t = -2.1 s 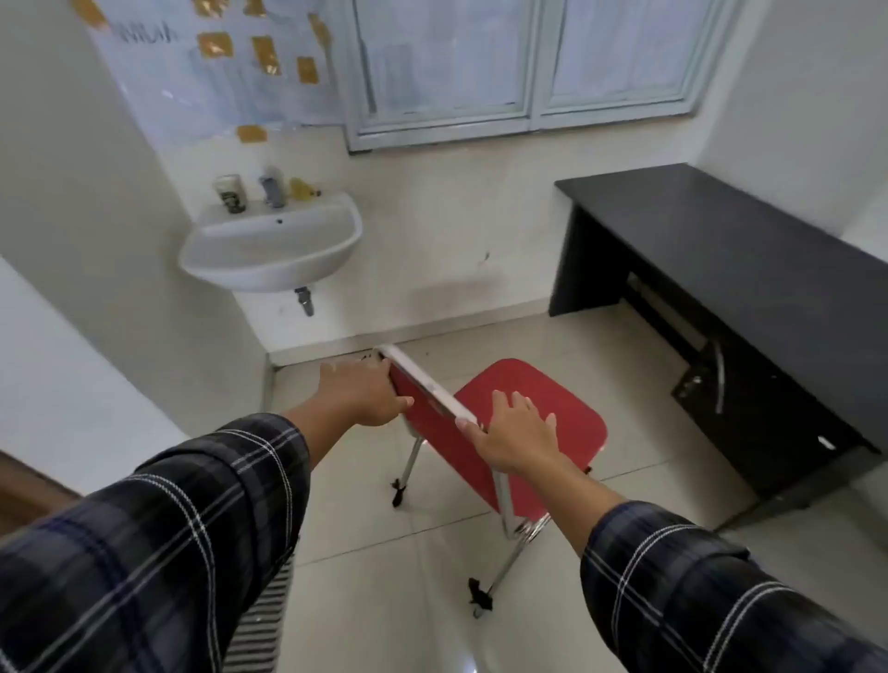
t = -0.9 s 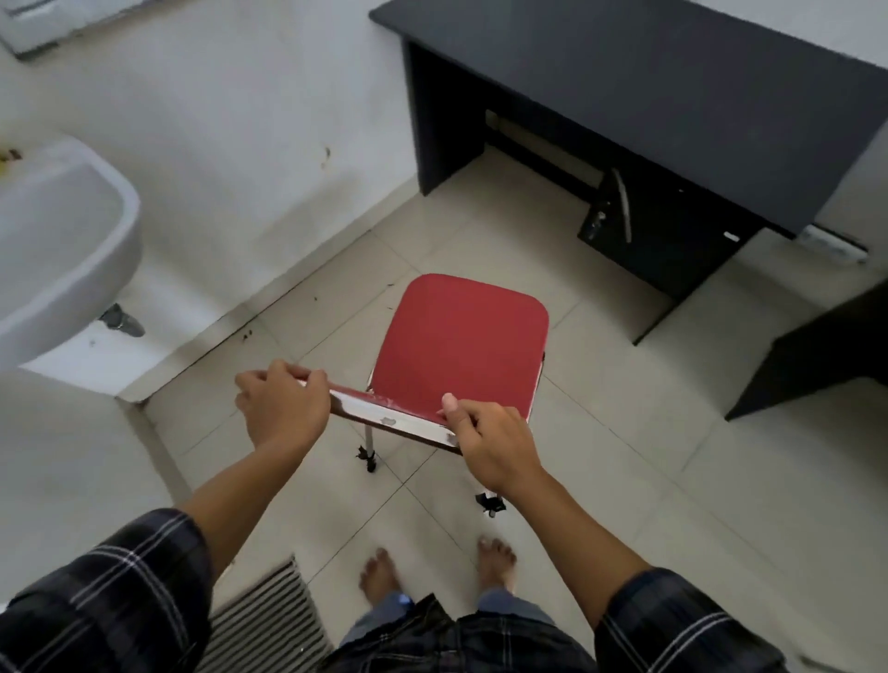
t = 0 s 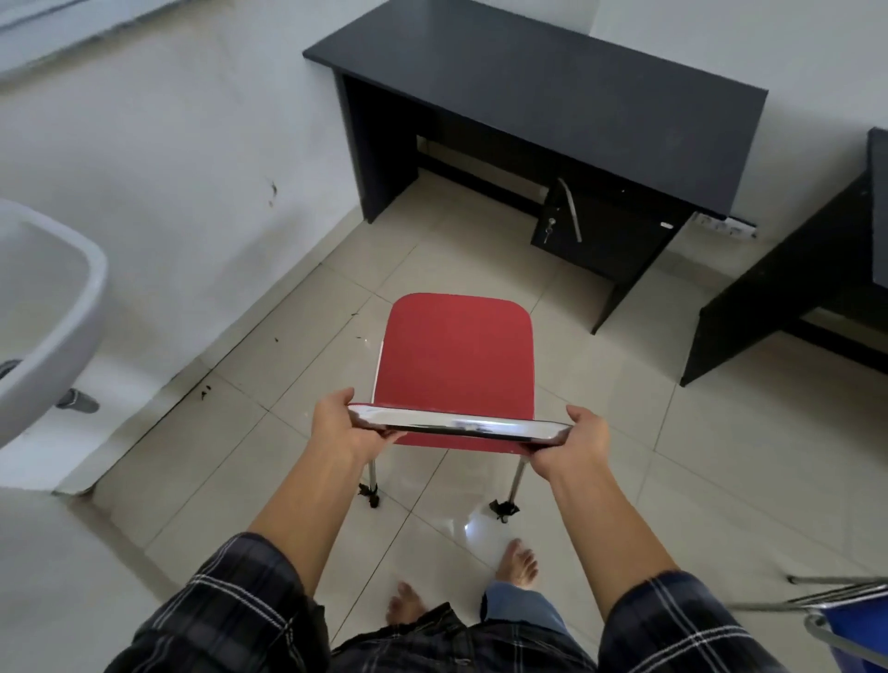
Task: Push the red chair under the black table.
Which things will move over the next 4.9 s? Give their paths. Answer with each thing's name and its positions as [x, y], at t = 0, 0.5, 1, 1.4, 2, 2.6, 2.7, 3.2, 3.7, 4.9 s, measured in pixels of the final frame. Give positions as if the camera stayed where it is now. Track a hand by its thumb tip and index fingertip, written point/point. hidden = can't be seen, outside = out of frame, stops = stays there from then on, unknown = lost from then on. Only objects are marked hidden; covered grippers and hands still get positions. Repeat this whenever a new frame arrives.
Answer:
red chair with chrome frame: [452, 384] [468, 374] [485, 323] [477, 269] [444, 189] [448, 151] [450, 143] [452, 114] [424, 79] [401, 59]
left hand: [364, 390]/[376, 403] [379, 396]/[385, 391] [402, 349]/[403, 345] [398, 293]/[401, 290] [376, 208]/[378, 218] [384, 167]/[386, 175] [385, 158]/[387, 163] [390, 125]/[391, 133] [365, 78]/[366, 85] [366, 46]/[367, 50]
right hand: [553, 410]/[548, 412] [553, 411]/[553, 404] [562, 354]/[557, 346] [546, 294]/[544, 293] [507, 208]/[507, 207] [504, 173]/[504, 173] [505, 167]/[504, 166] [498, 135]/[498, 137] [463, 108]/[466, 108] [446, 87]/[447, 86]

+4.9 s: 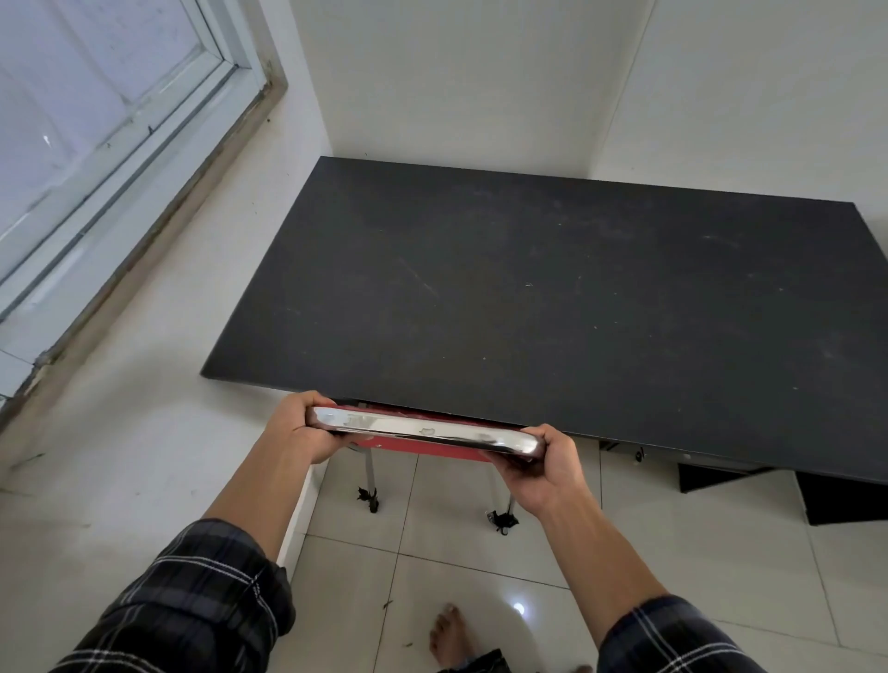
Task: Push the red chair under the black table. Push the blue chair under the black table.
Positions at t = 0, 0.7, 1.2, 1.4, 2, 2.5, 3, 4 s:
red chair with chrome frame: [427, 437] [413, 449] [416, 471] [467, 504] stops
left hand: [342, 412]/[340, 402] [328, 394]/[326, 398] [428, 436]/[408, 448] [649, 533]/[587, 497] outside unknown
right hand: [514, 436]/[513, 433] [495, 440]/[489, 438] [583, 487]/[576, 495] [714, 606]/[740, 586] outside unknown

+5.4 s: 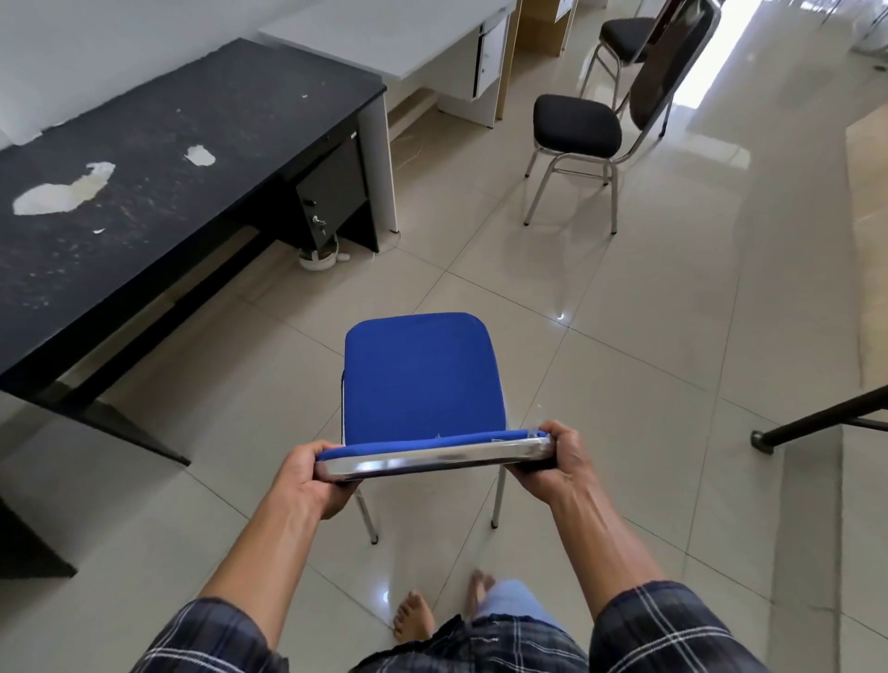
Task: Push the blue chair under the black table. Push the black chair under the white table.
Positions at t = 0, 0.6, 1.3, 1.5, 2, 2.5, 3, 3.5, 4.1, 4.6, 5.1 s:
blue chair with chrome frame: [425, 413] [406, 324] [332, 285] [293, 280] [191, 278] [133, 274] [134, 261] [131, 253] [130, 240] [134, 219] [242, 193]
left hand: [345, 460]/[345, 451] [343, 337]/[339, 332] [276, 297]/[274, 303] [233, 300]/[230, 309] [113, 301]/[114, 313] [51, 292]/[47, 299] [59, 285]/[57, 296] [59, 282]/[56, 289] [53, 261]/[47, 283] [175, 214]/[138, 217] [431, 157]/[402, 145]
right hand: [527, 437]/[520, 430] [489, 301]/[483, 305] [403, 245]/[395, 252] [358, 236]/[350, 242] [248, 231]/[244, 237] [184, 216]/[182, 226] [185, 211]/[185, 219] [184, 209]/[186, 225] [155, 204]/[163, 197] [209, 219]/[204, 184] [444, 172]/[455, 140]

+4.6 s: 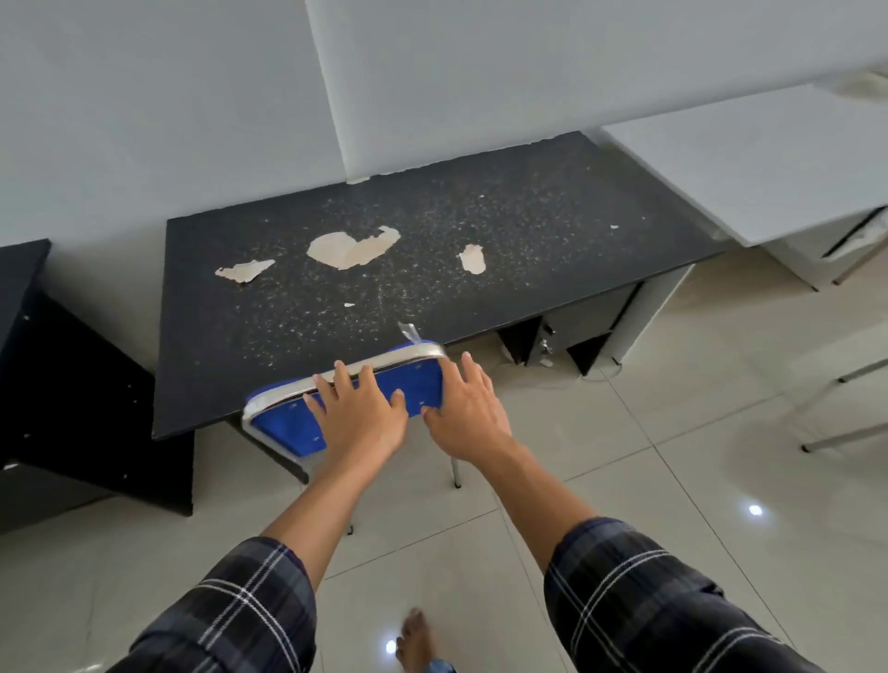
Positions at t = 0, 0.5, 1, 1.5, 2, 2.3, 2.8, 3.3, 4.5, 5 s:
black chair with chrome frame: [853, 436] [853, 436] [853, 436] [853, 436] [853, 436] [853, 436] [853, 436] [853, 436] outside outside
left hand: [395, 390]/[363, 367] [778, 499]/[729, 436] outside outside outside outside outside outside outside outside
right hand: [425, 406]/[444, 356] [786, 528]/[833, 476] outside outside outside outside outside outside outside outside

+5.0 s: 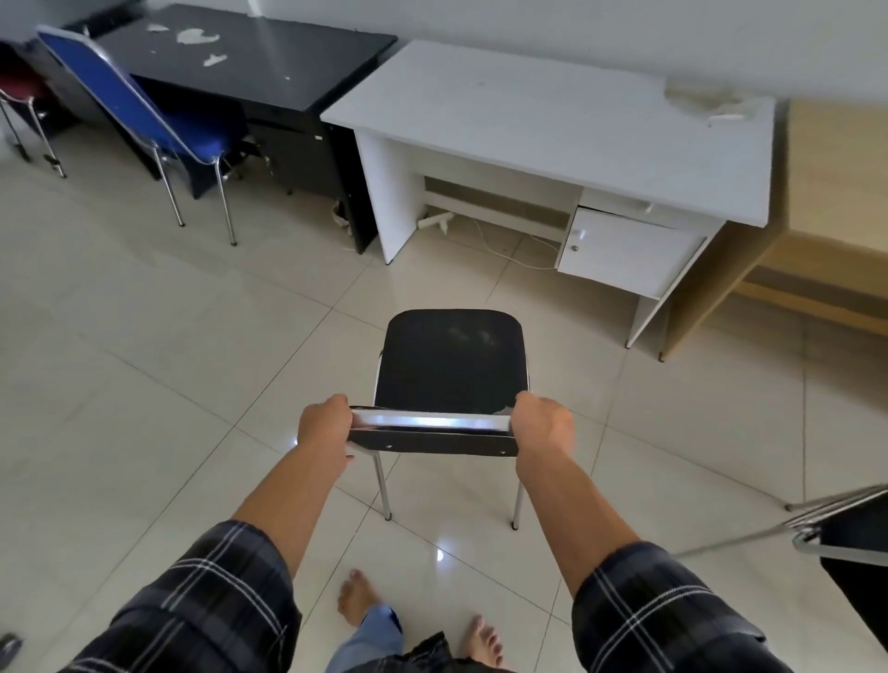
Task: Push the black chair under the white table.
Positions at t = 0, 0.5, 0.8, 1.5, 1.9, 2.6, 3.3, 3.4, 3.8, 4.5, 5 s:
black chair with chrome frame: [450, 393] [450, 393] [454, 389] [445, 302] [444, 244] [449, 178] [427, 145] [423, 142] [425, 135] [422, 122] [410, 97]
left hand: [344, 404]/[346, 411] [362, 400]/[357, 407] [363, 403]/[360, 402] [363, 284]/[363, 284] [374, 221]/[374, 221] [393, 152]/[392, 153] [379, 110]/[380, 109] [380, 108]/[380, 106] [384, 111]/[385, 108] [379, 101]/[382, 113] [465, 127]/[450, 115]
right hand: [524, 408]/[510, 411] [516, 403]/[513, 418] [518, 423]/[517, 420] [495, 301]/[492, 308] [491, 228]/[489, 240] [491, 155]/[492, 171] [456, 136]/[459, 153] [456, 133]/[459, 150] [464, 137]/[466, 146] [469, 134]/[467, 140] [523, 164]/[529, 179]

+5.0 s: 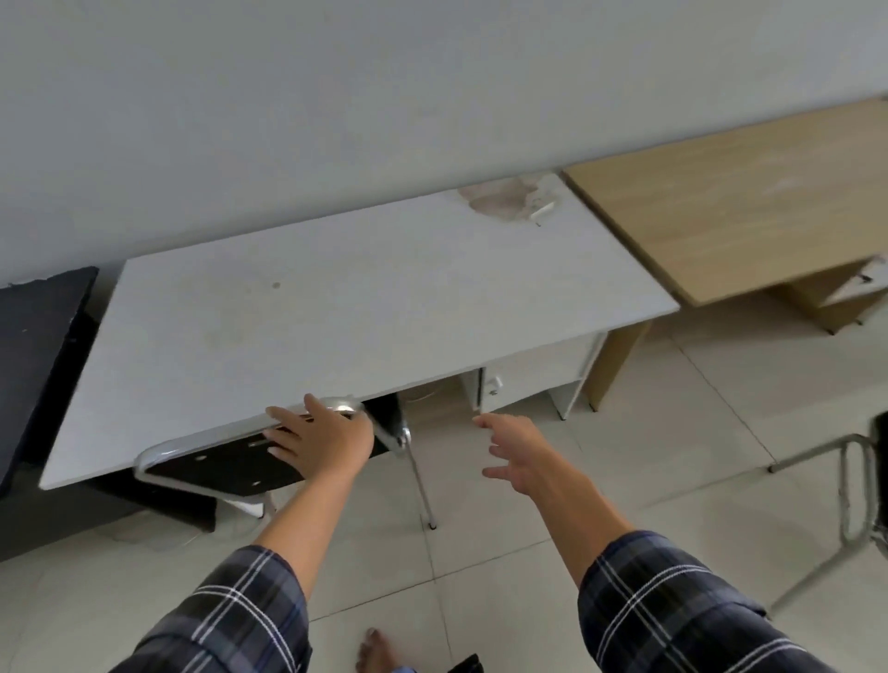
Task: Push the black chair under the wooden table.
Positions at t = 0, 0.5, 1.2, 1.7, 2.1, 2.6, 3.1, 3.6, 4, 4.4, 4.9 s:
black chair with chrome frame: [253, 461] [502, 446] stops
black chair with chrome frame: [867, 500] [867, 500] [867, 500] outside outside outside outside outside [828, 393] [752, 355] [691, 352]
left hand: [353, 420]/[311, 407] [836, 512]/[779, 458] outside outside outside outside outside outside outside outside [867, 281]/[870, 276]
right hand: [473, 424]/[480, 426] outside outside outside outside outside outside outside outside outside outside

